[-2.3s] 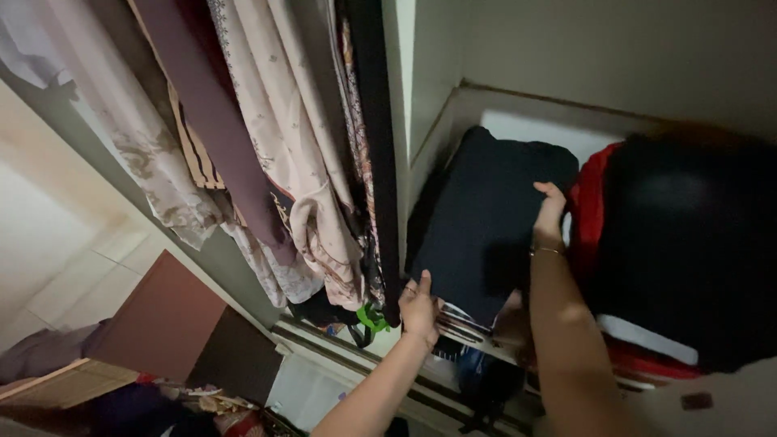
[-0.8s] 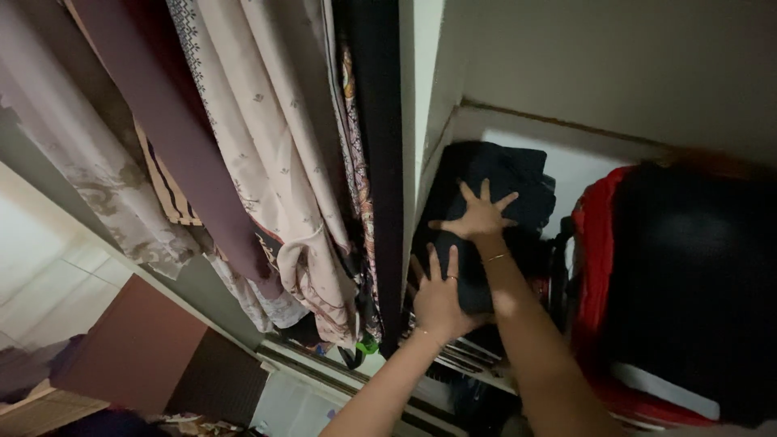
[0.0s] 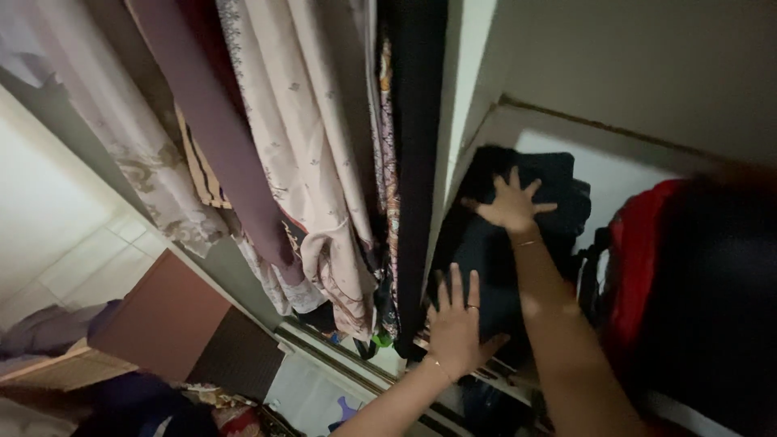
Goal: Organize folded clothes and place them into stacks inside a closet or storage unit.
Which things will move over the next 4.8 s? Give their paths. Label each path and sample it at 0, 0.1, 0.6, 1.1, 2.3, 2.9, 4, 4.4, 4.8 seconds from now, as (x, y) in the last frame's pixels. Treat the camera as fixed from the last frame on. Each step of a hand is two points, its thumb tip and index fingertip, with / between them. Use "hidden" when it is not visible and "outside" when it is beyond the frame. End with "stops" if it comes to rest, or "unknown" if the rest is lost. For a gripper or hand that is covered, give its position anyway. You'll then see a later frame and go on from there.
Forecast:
folded dark navy garment: (504, 249) (502, 245) (497, 250) (494, 248) (529, 257) (529, 257) hidden hidden hidden
left hand: (508, 342)/(468, 269) (506, 333)/(481, 272) (492, 318)/(475, 273) (434, 323)/(437, 333) (656, 319)/(676, 276) outside unknown
right hand: (461, 208)/(496, 179) (469, 196)/(498, 164) (501, 203)/(531, 177) (540, 203)/(563, 209) outside unknown

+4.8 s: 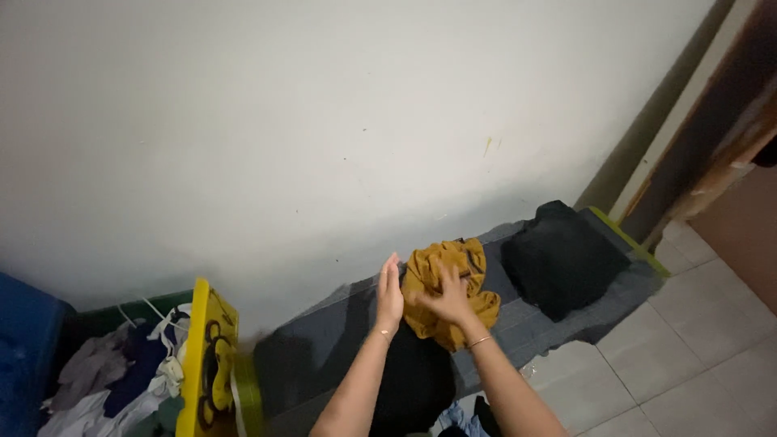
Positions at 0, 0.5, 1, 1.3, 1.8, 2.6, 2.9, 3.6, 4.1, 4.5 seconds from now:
folded black garment: (563, 260) (563, 260) (563, 260) (563, 260) (576, 263) (431, 217) (385, 243) (376, 306) (353, 322) (354, 323)
crumpled mustard yellow garment: (449, 291) (469, 267) (466, 272) (472, 268) (482, 276) (491, 288) stops
left hand: (391, 266)/(395, 254) (393, 251)/(400, 246) (465, 247)/(459, 238) (485, 230)/(482, 226) (493, 231)/(493, 227) (441, 224)/(415, 207) (360, 267)/(356, 259) (367, 305)/(350, 309) (352, 312)/(332, 321) (351, 312)/(338, 340)
right hand: (415, 286)/(438, 254) (468, 269)/(477, 250) (480, 268)/(483, 260) (571, 226)/(599, 227) (608, 241)/(606, 258) (491, 210)/(488, 196) (434, 236)/(429, 219) (415, 285)/(410, 283) (391, 281)/(395, 271) (372, 300)/(364, 271)

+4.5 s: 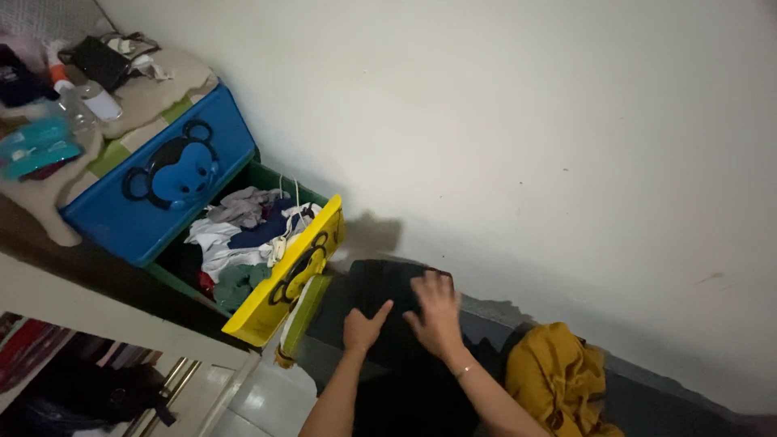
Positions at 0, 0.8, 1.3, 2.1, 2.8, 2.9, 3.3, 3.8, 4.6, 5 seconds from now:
folded black garment: (398, 311) (397, 312) (394, 316) (366, 273) (369, 339) (371, 354) (296, 433) outside outside outside
left hand: (389, 307)/(367, 321) (381, 307)/(347, 320) (377, 310)/(349, 317) (321, 296)/(320, 283) (324, 394)/(314, 353) (319, 411)/(311, 374) outside outside outside outside
right hand: (412, 313)/(422, 281) (423, 302)/(457, 301) (421, 315)/(440, 331) (366, 321)/(372, 303) (428, 310)/(408, 313) (421, 322)/(403, 326) (359, 391)/(342, 398) outside outside outside

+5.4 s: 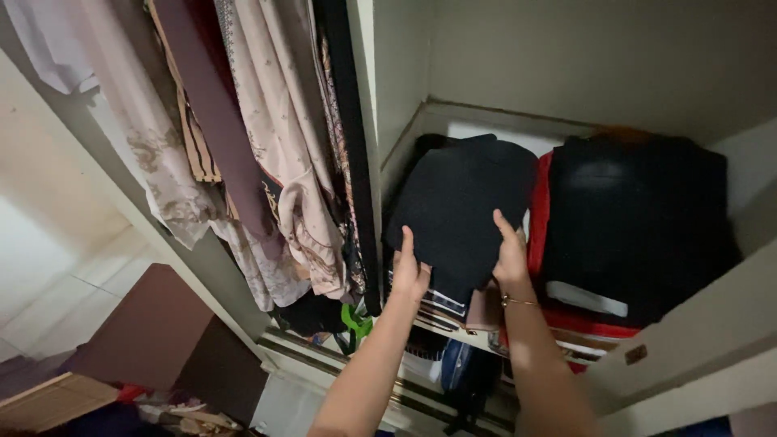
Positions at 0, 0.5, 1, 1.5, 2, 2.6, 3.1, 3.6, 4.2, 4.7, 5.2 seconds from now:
folded black garment: (464, 214) (450, 224) (451, 235) (449, 239) (449, 241) (451, 243) (444, 235) (443, 239) (443, 239) (443, 239) (454, 244)
left hand: (405, 229)/(413, 223) (393, 234)/(408, 236) (385, 260)/(399, 257) (401, 291)/(407, 294) (410, 288)/(408, 295) (401, 287)/(400, 295) (423, 267)/(416, 272) (433, 252)/(398, 215) (429, 300)/(418, 273) (414, 301)/(401, 277) (451, 238)/(445, 207)
right hand: (495, 211)/(493, 198) (477, 207)/(471, 203) (477, 236)/(480, 228) (468, 255)/(476, 229) (466, 239)/(487, 240) (392, 221)/(422, 175) (390, 246)/(409, 189) (400, 215)/(412, 182) (398, 215)/(410, 187) (390, 228)/(399, 193) (484, 214)/(505, 209)

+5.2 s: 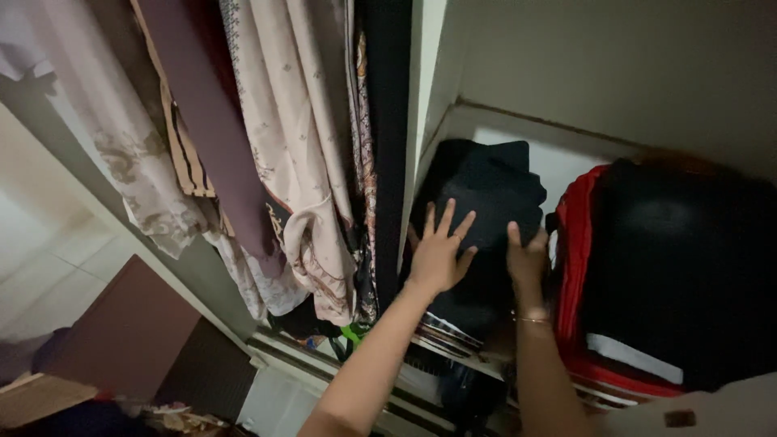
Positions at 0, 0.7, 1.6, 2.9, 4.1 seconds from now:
folded black garment: (474, 252) (471, 251) (471, 251) (458, 233) (620, 168)
left hand: (475, 251)/(472, 214) (466, 265)/(444, 217) (504, 237)/(481, 201) (436, 250)/(428, 231) (548, 181)/(553, 165)
right hand: (511, 223)/(533, 218) (433, 209)/(437, 191) (548, 216)/(540, 192) (441, 306)/(451, 286) (686, 252)/(664, 219)

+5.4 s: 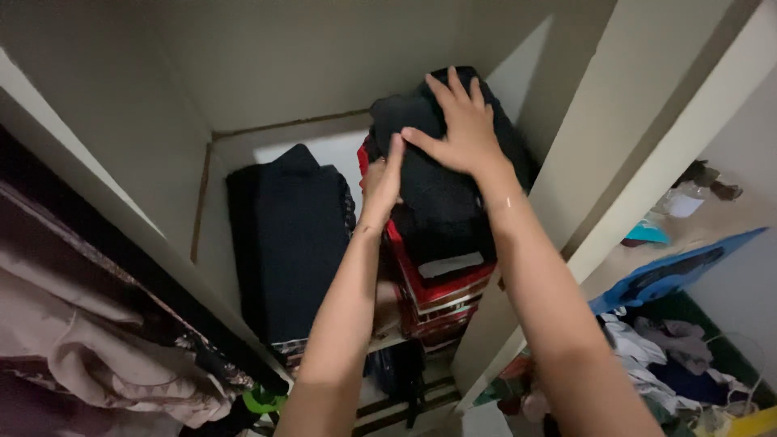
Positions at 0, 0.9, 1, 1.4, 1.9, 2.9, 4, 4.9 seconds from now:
folded black garment: (447, 158) (457, 172) (454, 169) (454, 165) (441, 161) (429, 156) (429, 156) hidden
left hand: (399, 140)/(405, 151) (383, 145)/(399, 142) (383, 143)/(395, 144) (378, 153)/(399, 153) (365, 154)/(393, 148) (252, 229)/(264, 211) (325, 274)/(331, 253) outside
right hand: (405, 137)/(429, 76) (393, 152)/(416, 117) (395, 140)/(413, 108) (405, 123)/(413, 98) (406, 141)/(415, 103) (317, 210)/(315, 186) (402, 265)/(396, 249) outside

